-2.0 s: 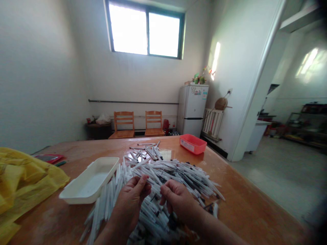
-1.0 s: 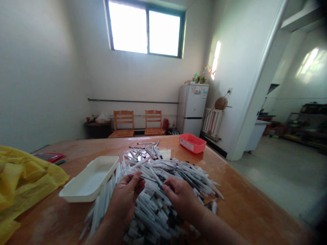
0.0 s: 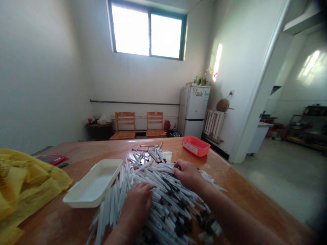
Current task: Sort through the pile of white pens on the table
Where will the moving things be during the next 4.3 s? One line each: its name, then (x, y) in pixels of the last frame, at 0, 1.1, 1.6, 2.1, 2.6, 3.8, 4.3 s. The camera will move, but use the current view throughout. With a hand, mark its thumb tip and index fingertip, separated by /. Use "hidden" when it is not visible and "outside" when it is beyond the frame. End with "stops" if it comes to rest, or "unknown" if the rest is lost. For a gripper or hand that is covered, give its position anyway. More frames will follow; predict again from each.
white pen: hidden hidden hidden (158, 193) (163, 193) (144, 182) (159, 187)
left hand: (151, 193)/(158, 188) (152, 186)/(154, 182) (150, 184)/(152, 180) (146, 177)/(151, 174) (155, 181)/(158, 184) (150, 178)/(150, 176) (157, 182)/(156, 184)

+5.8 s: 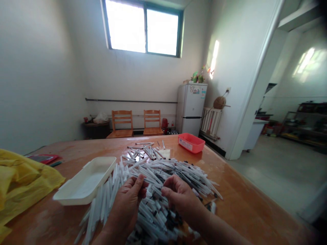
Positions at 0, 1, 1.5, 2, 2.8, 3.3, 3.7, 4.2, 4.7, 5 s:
white pen: (149, 184) (144, 179) (138, 181) (122, 175) hidden hidden hidden hidden hidden hidden
white pen: hidden hidden hidden hidden hidden hidden (160, 145) (149, 184) (149, 187) (151, 186)
left hand: (145, 176)/(145, 182) (146, 176)/(146, 175) (141, 174)/(138, 181) (132, 171)/(130, 174) (144, 184)/(149, 175) (146, 183)/(150, 178) (144, 180)/(146, 174) (137, 174)/(143, 169) (143, 176)/(144, 182) (143, 176)/(147, 177)
right hand: (162, 187)/(164, 190) (164, 194)/(166, 195) (168, 191)/(168, 191) (170, 187)/(169, 189) (172, 166)/(172, 168) (161, 153)/(163, 151) (158, 152)/(160, 153) (160, 189)/(159, 197) (157, 195)/(160, 203) (161, 189)/(157, 203)

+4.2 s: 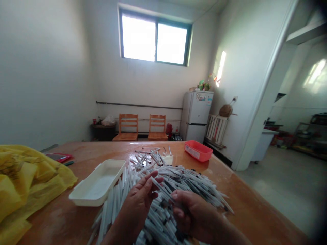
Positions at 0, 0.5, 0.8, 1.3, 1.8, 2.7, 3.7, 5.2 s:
white pen: (163, 190) (162, 193) (165, 193) (142, 182) (165, 190) (164, 190) (164, 189) (145, 181)
left hand: (152, 180)/(157, 174) (157, 181)/(157, 188) (158, 182)/(160, 183) (145, 176)/(144, 184) (163, 186)/(163, 186) (157, 183)/(156, 184) (156, 184)/(156, 185) (148, 177)/(147, 180)
right hand: (173, 197)/(173, 204) (171, 202)/(173, 211) (174, 197)/(170, 211) (177, 204)/(177, 211) (176, 199)/(175, 202) (178, 197)/(179, 206) (178, 191)/(176, 200) (180, 198)/(179, 200)

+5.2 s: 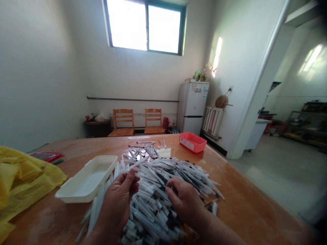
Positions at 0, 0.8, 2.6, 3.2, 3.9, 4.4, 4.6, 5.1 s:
white pen: hidden hidden hidden (143, 172) (143, 180) (145, 181) (150, 185) (150, 187)
left hand: (135, 171)/(135, 174) (150, 186)/(154, 180) (151, 192)/(156, 187) (130, 170)/(134, 167) (130, 171)/(132, 171) (138, 173)/(141, 171) (146, 175)/(150, 178) (146, 175)/(147, 180)
right hand: (170, 190)/(168, 192) (183, 178)/(185, 182) (155, 150)/(158, 149) (149, 175)/(149, 177) (157, 185)/(159, 198) (158, 187)/(157, 201) (157, 191)/(158, 206) (154, 198)/(159, 205)

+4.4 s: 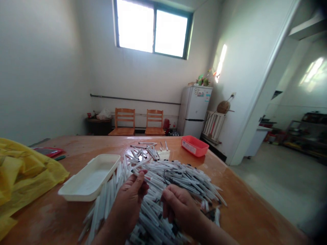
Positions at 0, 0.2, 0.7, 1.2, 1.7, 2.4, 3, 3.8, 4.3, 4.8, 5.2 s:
white pen: (151, 183) (156, 188) (156, 190) (158, 191) (159, 192) (158, 191) (157, 191) (163, 183) (167, 186) stops
left hand: (144, 174)/(147, 172) (152, 177)/(156, 180) (153, 177)/(153, 182) (156, 178)/(157, 184) (156, 179)/(156, 183) (155, 178)/(153, 184) (148, 175)/(147, 179) (158, 188)/(161, 178) (162, 194)/(166, 185) (163, 195)/(166, 189) (163, 195)/(167, 190)
right hand: (165, 190)/(162, 204) (163, 194)/(163, 209) (160, 201)/(165, 208) (159, 200)/(162, 213) (160, 202)/(164, 212) (162, 204)/(164, 207) (162, 203)/(166, 215) (179, 183)/(176, 192) (177, 183)/(181, 197) (176, 185)/(180, 196) (175, 188)/(180, 199)

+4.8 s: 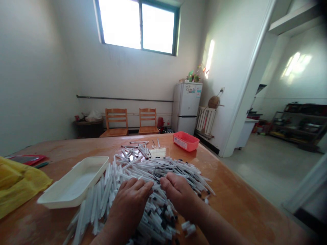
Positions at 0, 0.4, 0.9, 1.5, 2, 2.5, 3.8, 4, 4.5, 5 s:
white pen: (154, 183) (154, 183) (138, 180) (146, 183) (145, 183) (136, 181) hidden hidden hidden hidden
left hand: (150, 192)/(154, 186) (151, 192)/(155, 187) (147, 180)/(150, 180) (145, 179)/(147, 181) (144, 178)/(146, 181) (141, 177)/(143, 180) (136, 193)/(146, 179) (138, 197)/(152, 182) (141, 193)/(150, 186) (142, 192)/(150, 186)
right hand: (163, 181)/(166, 191) (161, 184)/(167, 194) (161, 177)/(162, 191) (157, 183)/(159, 191) (156, 184)/(158, 191) (159, 187)/(161, 186) (163, 167)/(164, 171) (157, 158)/(158, 161) (144, 152)/(147, 150) (152, 155)/(154, 153)

